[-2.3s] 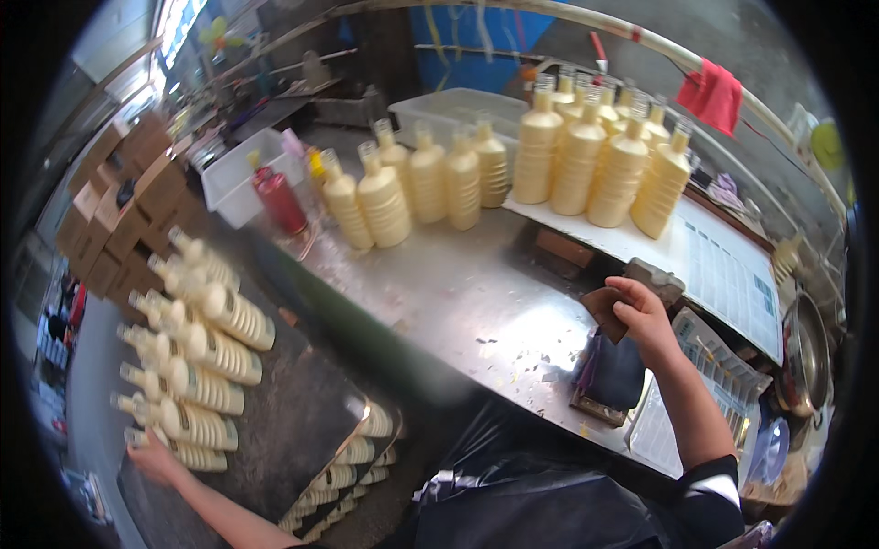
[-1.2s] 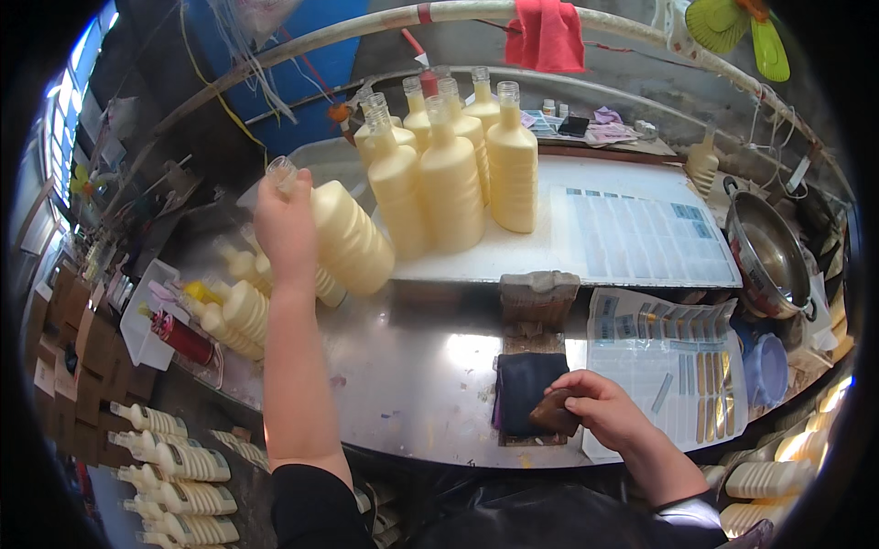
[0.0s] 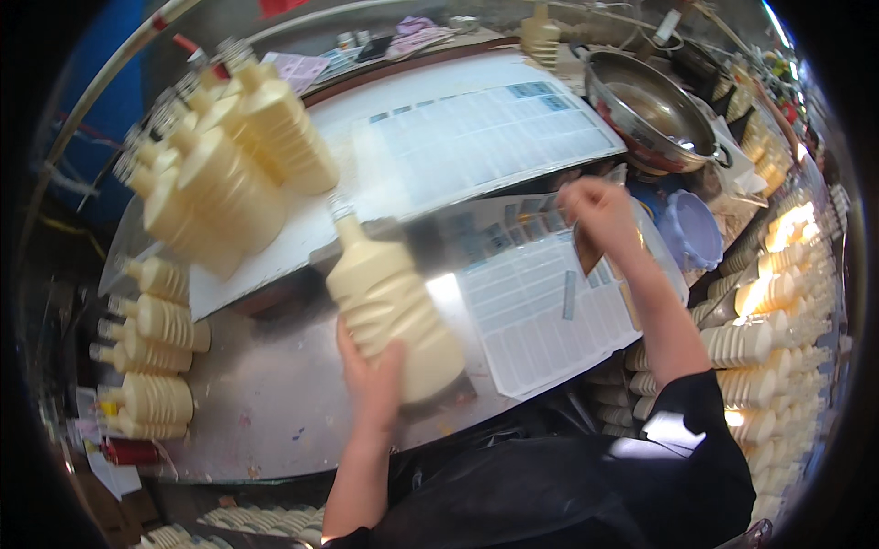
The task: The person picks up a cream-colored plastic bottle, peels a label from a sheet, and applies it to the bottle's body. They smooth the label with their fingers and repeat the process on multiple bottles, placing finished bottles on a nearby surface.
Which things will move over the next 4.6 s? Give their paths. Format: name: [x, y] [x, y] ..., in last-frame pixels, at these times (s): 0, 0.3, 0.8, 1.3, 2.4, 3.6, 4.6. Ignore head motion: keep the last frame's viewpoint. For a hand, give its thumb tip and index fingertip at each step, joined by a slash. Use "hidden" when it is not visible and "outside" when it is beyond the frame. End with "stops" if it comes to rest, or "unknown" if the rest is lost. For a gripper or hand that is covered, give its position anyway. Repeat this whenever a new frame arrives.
cream ribbed plastic bottle: [393, 310] [379, 321] [377, 339] [402, 308] [392, 308] [403, 310] [410, 325]
flat brown squeegee: [586, 248] [656, 134] [665, 128] hidden [606, 342] [623, 386] [447, 321]
gray-blue strip label: [569, 295] [569, 295] [569, 295] [569, 295] [569, 295] [601, 341] [353, 273]
left hand: [395, 341]/[347, 309] [380, 354]/[339, 315] [383, 367]/[339, 329] [417, 348]/[346, 304] [405, 348]/[339, 306] [396, 338]/[351, 304] [339, 278]/[345, 261]
right hand: [564, 193]/[561, 202] [647, 98]/[652, 99] [640, 92]/[650, 107] [596, 200]/[615, 222] [590, 300]/[582, 281] [612, 348]/[611, 364] [387, 276]/[397, 282]

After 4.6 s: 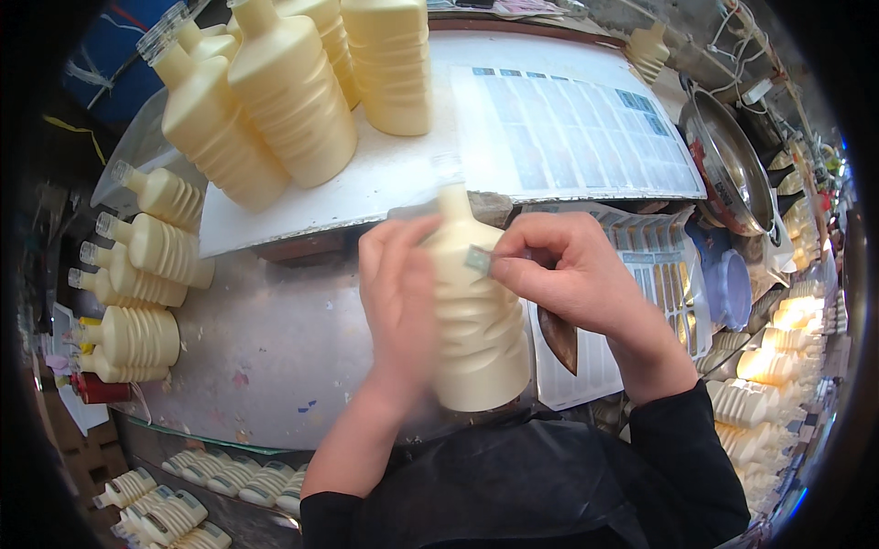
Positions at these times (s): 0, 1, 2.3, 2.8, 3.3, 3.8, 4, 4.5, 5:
flat brown squeegee: [558, 336] [533, 322] [537, 315] [549, 320] [547, 313] [539, 315] [537, 310] [555, 324] [554, 351]
gray-blue strip label: [478, 259] [466, 263] [463, 262] [463, 261] [469, 262] [468, 261] [465, 260] [469, 262] [459, 262]
left hand: [437, 252]/[434, 229] [428, 259]/[421, 238] [414, 268]/[407, 239] [463, 315]/[403, 254] [444, 285]/[409, 245] [431, 258]/[417, 242] [432, 264]/[414, 239] [484, 316]/[409, 254] [460, 316]/[420, 252]
right hand: [503, 267]/[502, 274] [495, 252]/[501, 256] [495, 239]/[488, 233] [512, 255]/[486, 251] [515, 238]/[497, 240] [500, 242]/[491, 234] [502, 238]/[491, 235] [519, 257]/[496, 259] [521, 276]/[493, 254]

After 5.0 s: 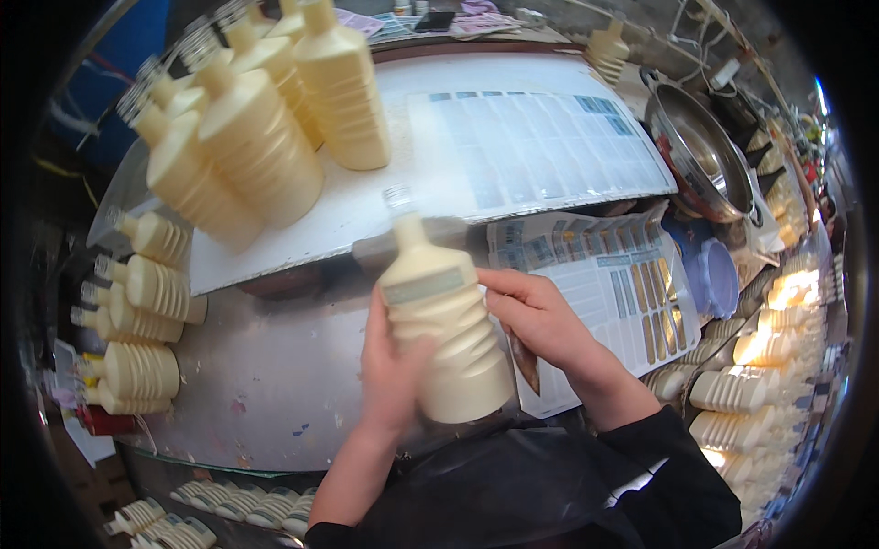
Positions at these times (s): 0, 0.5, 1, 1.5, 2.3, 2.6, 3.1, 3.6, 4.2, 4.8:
cream ribbed plastic bottle: [442, 327] [440, 326] [437, 326] [437, 326] [437, 328] [437, 328] [435, 328] [435, 325] [439, 325] [433, 342]
flat brown squeegee: [525, 362] [518, 375] [520, 343] [510, 326] [505, 332] [499, 334] [500, 334] [508, 326] [506, 329] [410, 265]
left hand: [431, 336]/[391, 278] [425, 337]/[392, 275] [421, 333]/[369, 279] [383, 286]/[381, 266] [374, 287]/[374, 269] [374, 286]/[372, 270] [381, 288]/[373, 268] [364, 288]/[376, 269] [386, 286]/[378, 269] [387, 285]/[382, 263]
right hand: [485, 293]/[458, 275] [483, 299]/[457, 275] [483, 286]/[461, 260] [462, 260]/[456, 252] [457, 262]/[445, 251] [451, 268]/[442, 255] [451, 266]/[444, 255] [461, 260]/[449, 252] [455, 268]/[452, 256] [431, 273]/[426, 231]

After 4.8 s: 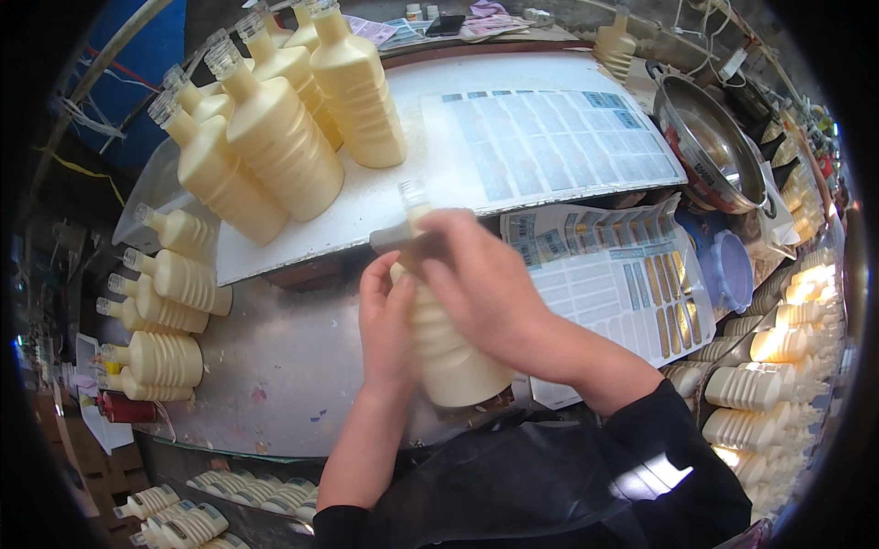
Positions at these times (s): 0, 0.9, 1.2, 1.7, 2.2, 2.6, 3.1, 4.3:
cream ribbed plastic bottle: [446, 329] [447, 309] [448, 303] [442, 317] [453, 318] stops
flat brown squeegee: [422, 253] [438, 272] [412, 281] [396, 224] [439, 218] [490, 209] [485, 211] [469, 213]
gray-blue strip label: [431, 277] [417, 279] [421, 279] [426, 277] [432, 276] [446, 271] stops
left hand: [402, 274]/[398, 255] [467, 313]/[424, 273] [467, 314]/[429, 273] [472, 321]/[417, 271] [417, 279]/[402, 262] [412, 275]/[407, 262] [396, 278]/[405, 262] [415, 268]/[412, 259]
right hand: [441, 260]/[436, 221] [464, 309]/[435, 296] [443, 326]/[412, 304] [419, 237]/[411, 192] [452, 225]/[448, 187] [496, 215]/[495, 181] [495, 215]/[494, 181] [482, 215]/[479, 183]

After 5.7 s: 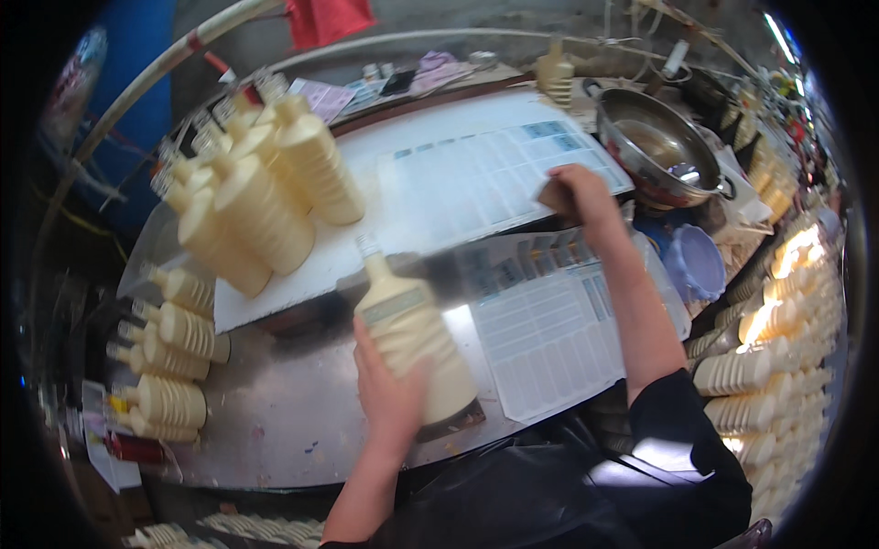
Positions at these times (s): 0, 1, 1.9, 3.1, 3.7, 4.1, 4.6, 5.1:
flat brown squeegee: [558, 199] [569, 206] hidden [489, 428] [487, 430] [492, 426] [490, 429] [494, 412]
blue rectangular label: hidden [552, 156] [429, 395] [434, 389] stops
left hand: [425, 359]/[355, 320] [421, 372]/[359, 336] [428, 407]/[376, 366] [423, 392]/[377, 364] [422, 394]/[376, 364] unknown
right hand: [558, 176]/[548, 173] [563, 172]/[559, 165] [466, 397]/[444, 384] [445, 384]/[457, 334] [443, 386]/[456, 335] [450, 380]/[458, 332] [446, 387]/[456, 335] [462, 357]/[458, 339]

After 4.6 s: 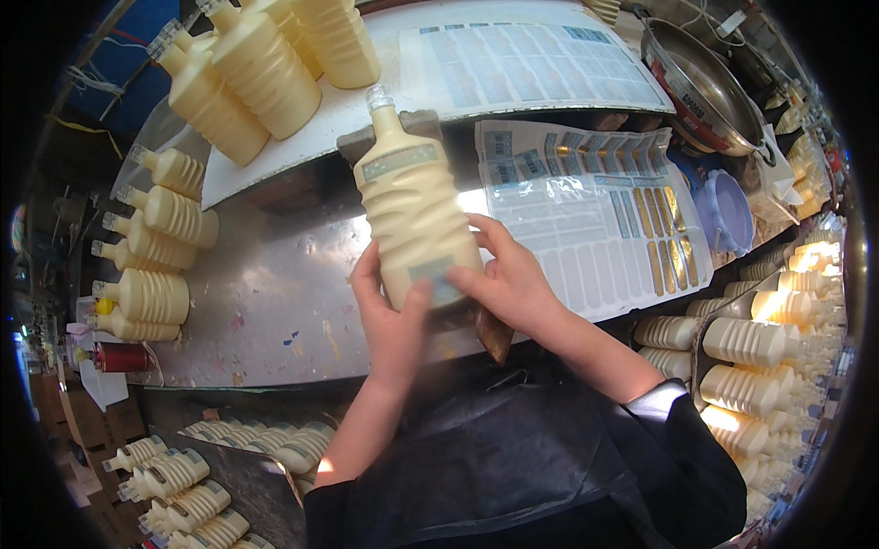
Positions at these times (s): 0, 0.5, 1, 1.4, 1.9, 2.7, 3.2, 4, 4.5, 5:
flat brown squeegee: [493, 334] [501, 313] [429, 278] [469, 258] [433, 273] [476, 251] [534, 291] [595, 335] [615, 332] [646, 335]
gold strip label: [655, 268] [655, 268] [655, 268] [655, 268] [655, 268] [655, 268] [655, 268] [655, 268] [626, 273] [630, 289]
left hand: [424, 282]/[374, 243] [436, 280]/[375, 241] [393, 271]/[375, 241] [419, 265]/[375, 242] [386, 262]/[377, 240] [430, 279]/[373, 243] [421, 299]/[374, 260] [422, 299]/[406, 254] [417, 286]/[389, 246] [431, 298]/[401, 246]
right hand: [451, 274]/[468, 219] [473, 240]/[470, 222] [458, 307]/[437, 298] [474, 264]/[477, 230] [442, 332]/[436, 320] [478, 249]/[490, 220] [471, 326]/[463, 318] [607, 285]/[599, 289] [628, 291]/[626, 269] [648, 297]/[645, 316]

